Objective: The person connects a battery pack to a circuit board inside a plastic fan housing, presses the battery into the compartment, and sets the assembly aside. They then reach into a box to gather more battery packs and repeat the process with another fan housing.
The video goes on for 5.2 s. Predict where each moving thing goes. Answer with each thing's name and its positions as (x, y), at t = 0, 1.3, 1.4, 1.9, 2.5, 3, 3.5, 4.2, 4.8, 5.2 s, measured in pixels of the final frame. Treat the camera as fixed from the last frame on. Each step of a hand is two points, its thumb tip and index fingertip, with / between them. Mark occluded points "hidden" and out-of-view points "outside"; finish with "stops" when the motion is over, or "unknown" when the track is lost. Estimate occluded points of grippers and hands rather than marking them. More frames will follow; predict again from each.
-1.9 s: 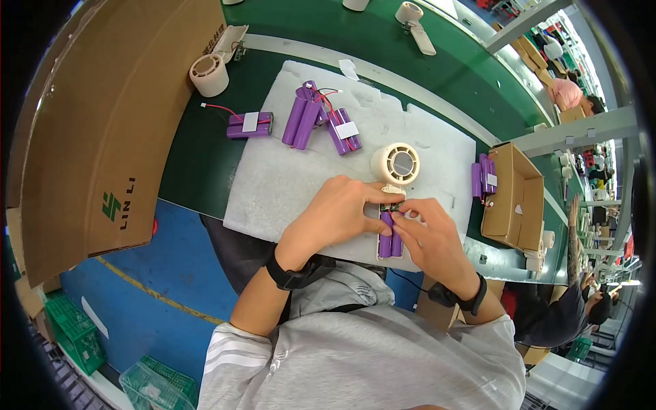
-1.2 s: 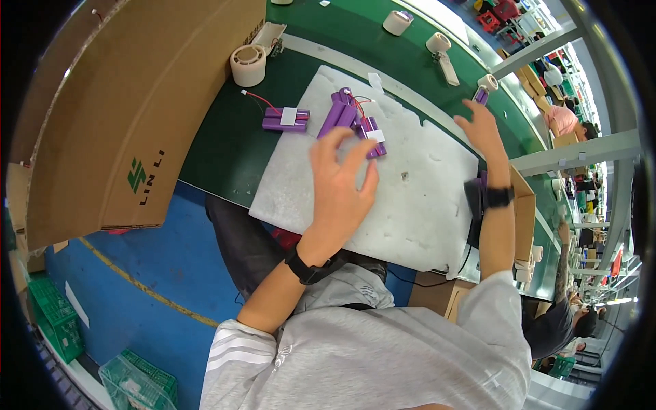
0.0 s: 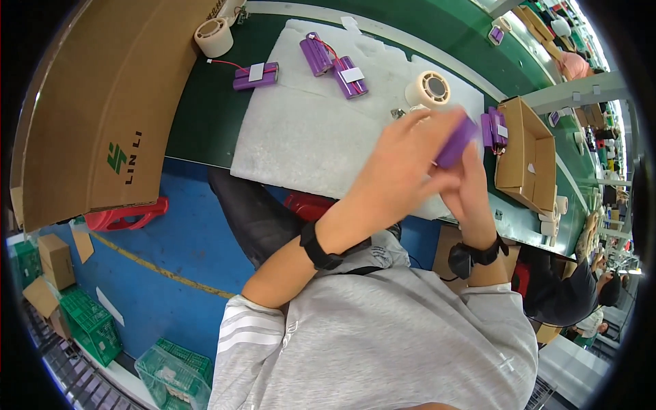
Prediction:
cream plastic fan housing: (424, 102) (412, 126) (411, 127) (400, 132) (402, 137) stops
purple battery pack: (456, 142) (426, 158) (426, 157) (423, 162) (440, 151) (434, 158) (433, 154) stops
small green circuit board: (398, 113) (395, 140) (398, 144) (383, 142) (379, 141) (384, 142) (378, 141) (387, 139) stops
left hand: (449, 169)/(457, 119) (391, 149)/(402, 136) (388, 147)/(401, 134) (384, 158)/(389, 144) (386, 154)/(386, 142) (397, 155)/(398, 145) (390, 152)/(388, 147) (384, 161)/(387, 132) (381, 156)/(387, 136) (377, 155)/(385, 129)
right hand: (460, 130)/(440, 133) (409, 153)/(413, 145) (408, 154)/(413, 146) (396, 158)/(403, 152) (426, 132)/(431, 149) (410, 170)/(424, 174) (403, 150)/(400, 142) (400, 159)/(399, 151) stops

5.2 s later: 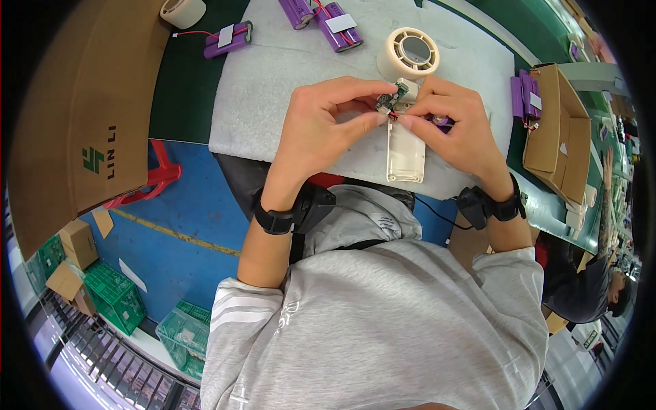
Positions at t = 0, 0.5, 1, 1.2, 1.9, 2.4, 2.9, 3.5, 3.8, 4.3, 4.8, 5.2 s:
purple battery pack: (443, 122) (439, 118) (434, 116) (434, 115) (443, 113) (442, 117) (442, 123) (443, 119) (444, 117) (445, 142) (443, 127) (436, 133)
small green circuit board: (393, 98) (401, 95) (403, 99) (404, 101) (405, 93) (402, 105) (400, 105) (403, 100) (404, 104) (406, 111) (407, 106) (401, 115)
left hand: (377, 118)/(387, 87) (382, 107)/(392, 80) (376, 111)/(387, 94) (378, 111)/(390, 96) (387, 115)/(394, 83) (385, 120)/(401, 83) (385, 121)/(399, 89) (389, 116)/(402, 85) (388, 106)/(412, 94) (388, 123)/(413, 102) (393, 119)/(412, 97) (388, 126)/(409, 106)
right hand: (408, 121)/(409, 115) (401, 108)/(407, 81) (400, 111)/(403, 81) (402, 111)/(403, 82) (406, 101)/(412, 84) (410, 109)/(412, 94) (413, 113)/(412, 97) (415, 110)/(413, 94) (416, 111)/(427, 102) (434, 155)/(433, 102) (459, 133)/(461, 115) (448, 147)/(450, 138)

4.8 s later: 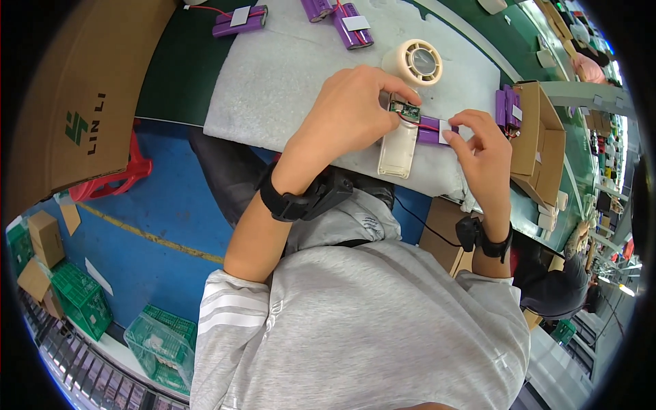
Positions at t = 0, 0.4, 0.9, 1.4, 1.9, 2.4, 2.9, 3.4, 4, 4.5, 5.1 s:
purple battery pack: (435, 131) (430, 136) (429, 133) (431, 134) (439, 133) (439, 157) (437, 166) (426, 160) (449, 151) (450, 151) (440, 160)
white adhesive backing paper: (445, 131) (439, 134) (438, 133) (439, 132) (451, 130) (463, 128) (474, 126) stops
left hand: (391, 120)/(409, 102) (387, 127)/(407, 109) (380, 124)/(405, 106) (383, 122)/(406, 105) (387, 122)/(408, 107) (390, 120)/(408, 104) (404, 121)/(412, 105) stops
right hand: (448, 138)/(451, 122) (438, 150)/(440, 142) (438, 149)/(439, 139) (442, 146)/(448, 141) (529, 145)/(537, 129) (432, 159)/(422, 115) (443, 212)/(421, 123) (423, 201)/(428, 128) (471, 188)/(431, 107) (465, 192)/(426, 106) (435, 208)/(426, 117)

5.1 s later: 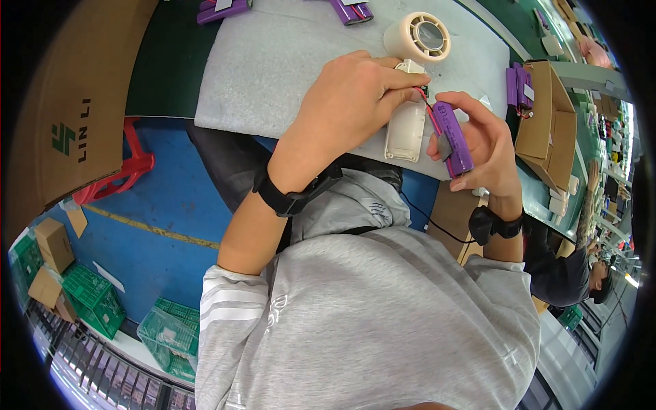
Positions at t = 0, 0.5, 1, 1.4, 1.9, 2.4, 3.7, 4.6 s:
cream plastic fan housing: (412, 80) (411, 80) (411, 78) (412, 78) (411, 76) (412, 77) (404, 82) outside
purple battery pack: (452, 139) (434, 145) (422, 142) (417, 144) (412, 136) (410, 132) (389, 129) outside
small green circuit board: (422, 91) (423, 92) (421, 92) (419, 93) hidden hidden (399, 93) hidden
left hand: (412, 93)/(425, 77) (412, 94)/(420, 81) (407, 92)/(421, 81) (402, 91)/(419, 82) (405, 91)/(420, 82) (406, 93)/(426, 81) (393, 129)/(412, 85) (370, 53)/(373, 40)
right hand: (448, 192)/(434, 94) (429, 184)/(423, 107) (421, 176)/(417, 111) (413, 178)/(413, 114) (409, 167)/(407, 103) (409, 163)/(416, 116) (391, 167)/(406, 102) outside

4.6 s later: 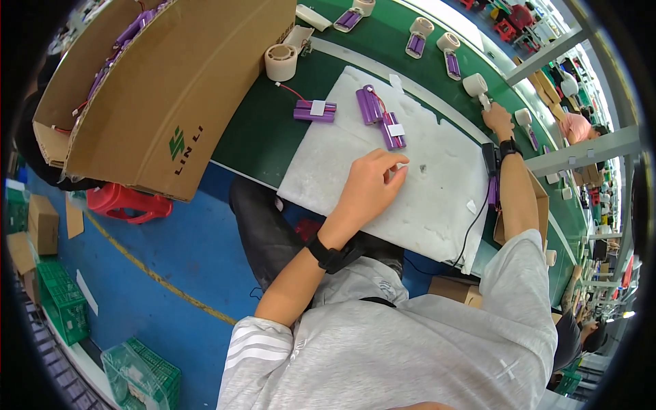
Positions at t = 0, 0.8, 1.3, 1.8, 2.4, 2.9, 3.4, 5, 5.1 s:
cream plastic fan housing: (483, 97) (434, 160) (442, 164) (442, 164) (436, 178) (435, 179) (431, 183) stops
purple battery pack: (393, 131) (390, 130) (412, 128) (462, 181) (445, 198) (444, 199) (452, 193) stops
small green circuit board: hidden (417, 159) (417, 159) (414, 164) (414, 191) (417, 186) (416, 186) hidden hidden
left hand: (402, 170)/(405, 161) (395, 149)/(388, 121) (413, 155)/(406, 125) (418, 174)/(423, 161) (410, 195)/(419, 187) (413, 197)/(422, 189) (415, 205)/(420, 193) (427, 187)/(418, 194) (427, 187)/(418, 194)
right hand: (483, 111)/(491, 104) (440, 170)/(444, 168) (457, 166)/(450, 172) (439, 181)/(446, 177) (429, 200)/(434, 191) (427, 199)/(435, 192) (428, 197)/(435, 181) (435, 191)/(432, 189) (433, 191)/(431, 189)

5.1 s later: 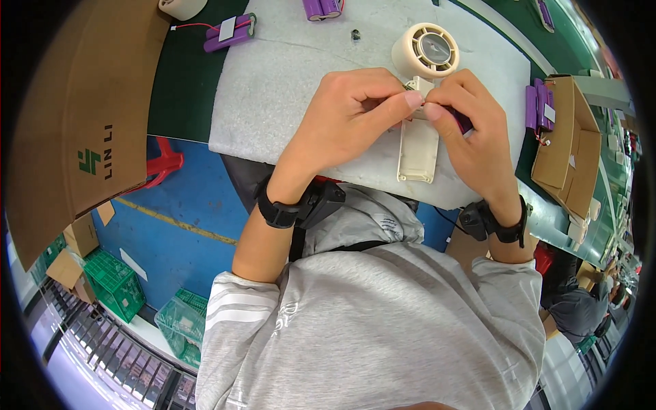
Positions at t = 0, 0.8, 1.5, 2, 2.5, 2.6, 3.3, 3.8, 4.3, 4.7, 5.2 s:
purple battery pack: (462, 120) (464, 124) (467, 122) (463, 127) (452, 135) (452, 136) (447, 137) (448, 142) (447, 146) (449, 138) (452, 134)
small green circuit board: hidden (405, 100) (407, 92) (411, 93) (416, 96) (421, 97) (429, 97) (422, 97) stops
left hand: (417, 104)/(407, 113) (406, 121)/(416, 87) (407, 119)/(407, 82) (406, 115)/(412, 83) (398, 113)/(419, 80) (402, 114)/(422, 79) (401, 108)/(415, 90) (408, 115)/(414, 86) (403, 122)/(412, 85) (406, 122)/(413, 86) (408, 119)/(415, 85)
right hand: (431, 109)/(428, 104) (425, 117)/(424, 110) (431, 116)/(431, 113) (427, 117)/(429, 116) (429, 118)/(424, 108) (432, 112)/(428, 94) (422, 112)/(427, 80) (426, 108)/(433, 85) (426, 117)/(431, 103) (425, 112)/(431, 98) (431, 108)/(437, 94)

